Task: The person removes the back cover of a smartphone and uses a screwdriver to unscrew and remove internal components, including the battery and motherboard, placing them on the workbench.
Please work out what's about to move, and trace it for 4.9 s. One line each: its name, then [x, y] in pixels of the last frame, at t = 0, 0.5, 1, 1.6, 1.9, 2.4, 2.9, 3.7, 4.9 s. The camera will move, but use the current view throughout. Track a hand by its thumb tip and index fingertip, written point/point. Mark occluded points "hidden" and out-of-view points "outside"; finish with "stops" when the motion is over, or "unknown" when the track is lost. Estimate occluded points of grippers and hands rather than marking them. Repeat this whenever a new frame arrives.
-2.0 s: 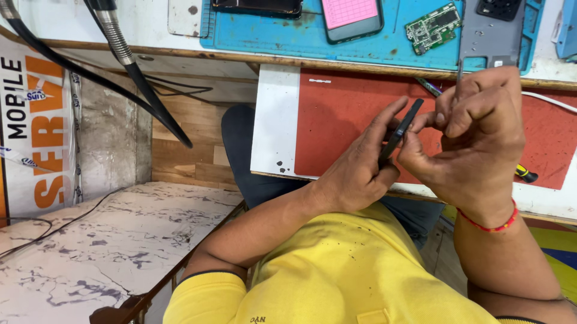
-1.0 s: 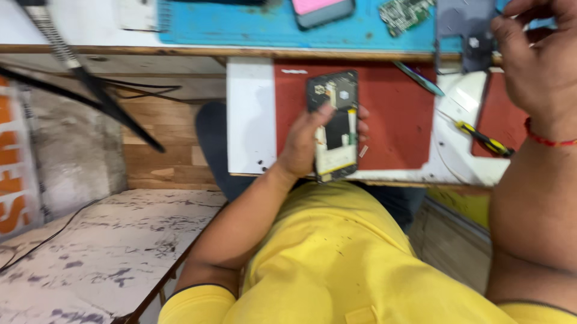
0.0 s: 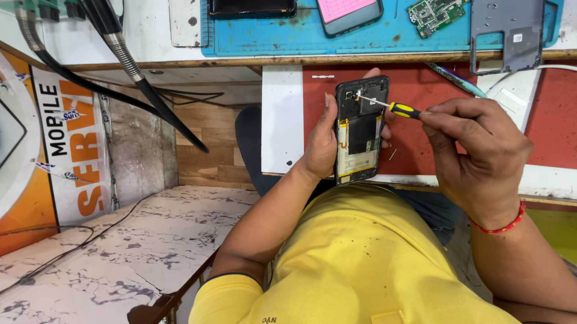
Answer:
black smartphone with back cover removed: [360, 130] [359, 132] [361, 131] [364, 120] [371, 106] [375, 106] [385, 125] [341, 116] [345, 119]
yellow and black screwdriver: [410, 112] [402, 113] [406, 117] [433, 119] [431, 121] [426, 124] [458, 92] hidden [516, 87]
left hand: [324, 92]/[373, 76] [322, 96]/[371, 78] [325, 98]/[373, 77] [349, 104]/[375, 70] [360, 100]/[378, 65] [364, 100]/[384, 67] [423, 153]/[430, 89] [305, 77]/[363, 72] [310, 83]/[368, 81]
right hand: [426, 120]/[427, 112] [417, 122]/[417, 116] [423, 126]/[423, 127] [441, 130]/[451, 117] [434, 128]/[447, 118] [424, 132]/[432, 122] [449, 111]/[420, 107] outside [501, 101]/[519, 96]

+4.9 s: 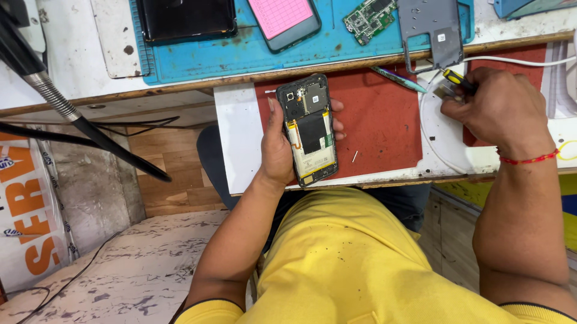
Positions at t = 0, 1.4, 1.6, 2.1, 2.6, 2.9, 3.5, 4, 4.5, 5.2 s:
black smartphone with back cover removed: [308, 130] [311, 131] [310, 132] [313, 133] [314, 134] [313, 126] [311, 113] [306, 108] stops
yellow and black screwdriver: [457, 79] [393, 128] [368, 123] [376, 103] [362, 105] [361, 98] [356, 68] [338, 47] [337, 48] [347, 50]
left hand: [268, 99]/[324, 90] [267, 102]/[324, 93] [266, 103]/[323, 94] [270, 103]/[324, 93] [270, 106]/[317, 81] [269, 100]/[317, 71] [269, 78]/[324, 58] [260, 68]/[319, 55] [261, 69]/[320, 58] [261, 70]/[320, 61]
right hand: [447, 94]/[461, 87] [414, 145]/[418, 141] [378, 132]/[385, 127] [389, 118]/[398, 117] [375, 110]/[380, 117] [376, 108]/[380, 92] [368, 77]/[377, 66] [349, 59]/[355, 35] [348, 54]/[352, 37] [351, 54]/[358, 40]

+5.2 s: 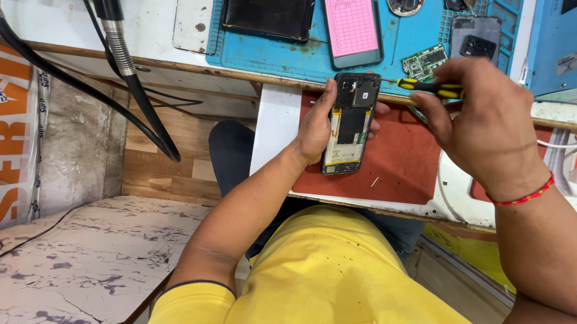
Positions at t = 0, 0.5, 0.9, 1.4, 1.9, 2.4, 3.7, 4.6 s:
black smartphone with back cover removed: [350, 124] [353, 121] [383, 113] [383, 84] [362, 145] [373, 134] [324, 132] [327, 138]
yellow and black screwdriver: [422, 86] [424, 86] [485, 96] [481, 86] [525, 97] [505, 97] [536, 82] [416, 143]
left hand: [327, 79]/[375, 88] [328, 78]/[377, 86] [381, 112]/[399, 82] [385, 107]/[397, 65] [355, 119]/[385, 104] [370, 130]/[393, 102] [275, 108]/[308, 84] [356, 173]/[359, 134]
right hand: [423, 91]/[437, 82] [432, 93]/[444, 88] [470, 101]/[444, 113] [475, 80]/[435, 76] [409, 104]/[474, 98] [402, 103]/[460, 98] [491, 107]/[504, 102] [418, 149]/[434, 143]

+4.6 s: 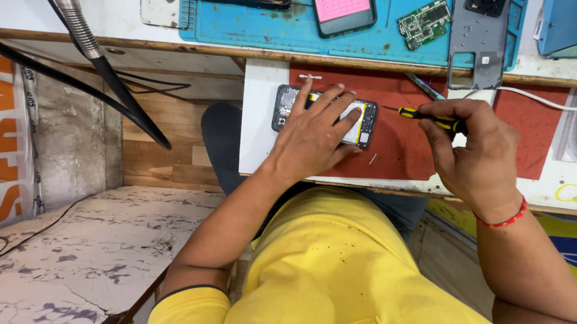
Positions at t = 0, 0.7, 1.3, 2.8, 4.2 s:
yellow and black screwdriver: [422, 115] [408, 110] [401, 94] [397, 95] [457, 129]
left hand: [358, 153]/[359, 110] [361, 153]/[357, 114] [361, 153]/[359, 119] [370, 127]/[368, 108] [367, 112]/[367, 112]
right hand: [424, 121]/[442, 113] [406, 109]/[422, 104] [404, 106]/[406, 93] [410, 97]/[407, 82] [464, 138]/[476, 130]

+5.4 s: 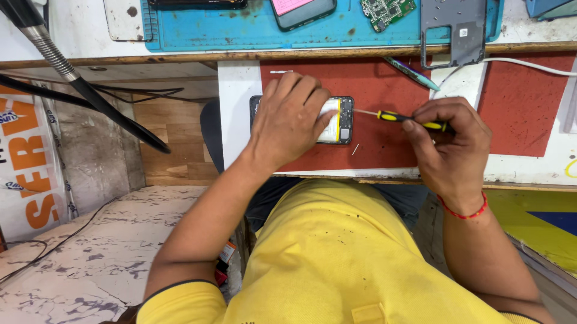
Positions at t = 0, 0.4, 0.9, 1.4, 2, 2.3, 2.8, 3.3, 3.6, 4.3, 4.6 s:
yellow and black screwdriver: [402, 119] [384, 107] [370, 110] [346, 99] [348, 92] [354, 90] [351, 93] [355, 92] [356, 92] [422, 89] [429, 114]
left hand: [335, 119]/[325, 101] [347, 149]/[333, 111] [347, 151]/[331, 114] [344, 150]/[330, 113] [341, 152]/[332, 116] [342, 151]/[332, 114] [342, 151]/[333, 115] [346, 147]/[334, 113] [335, 109]/[336, 100] [332, 100]/[334, 100] [332, 101]/[334, 100]
right hand: [408, 123]/[421, 123] [388, 107]/[399, 110] [377, 111]/[383, 109] [366, 103]/[364, 82] [351, 100]/[358, 79] [353, 101]/[358, 80] [356, 98]/[360, 77] [364, 98]/[363, 81] [384, 99]/[373, 88] [437, 98]/[441, 94] [438, 120]/[445, 122]

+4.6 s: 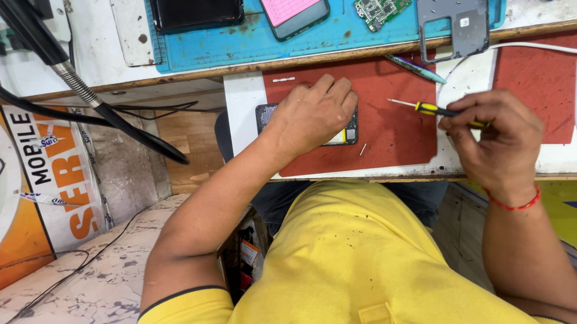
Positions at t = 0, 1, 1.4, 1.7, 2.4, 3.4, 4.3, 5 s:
yellow and black screwdriver: [437, 111] [424, 130] [433, 123] [432, 121] [386, 115] [358, 127] [364, 113] [361, 106]
left hand: [335, 105]/[337, 104] [350, 86]/[347, 82] unknown
right hand: [448, 116]/[455, 119] [435, 137]/[442, 144] [442, 130]/[454, 137] [435, 111]/[487, 97] [384, 109]/[427, 105] [342, 111]/[373, 105] [380, 120]/[374, 102] [365, 116]/[365, 96]

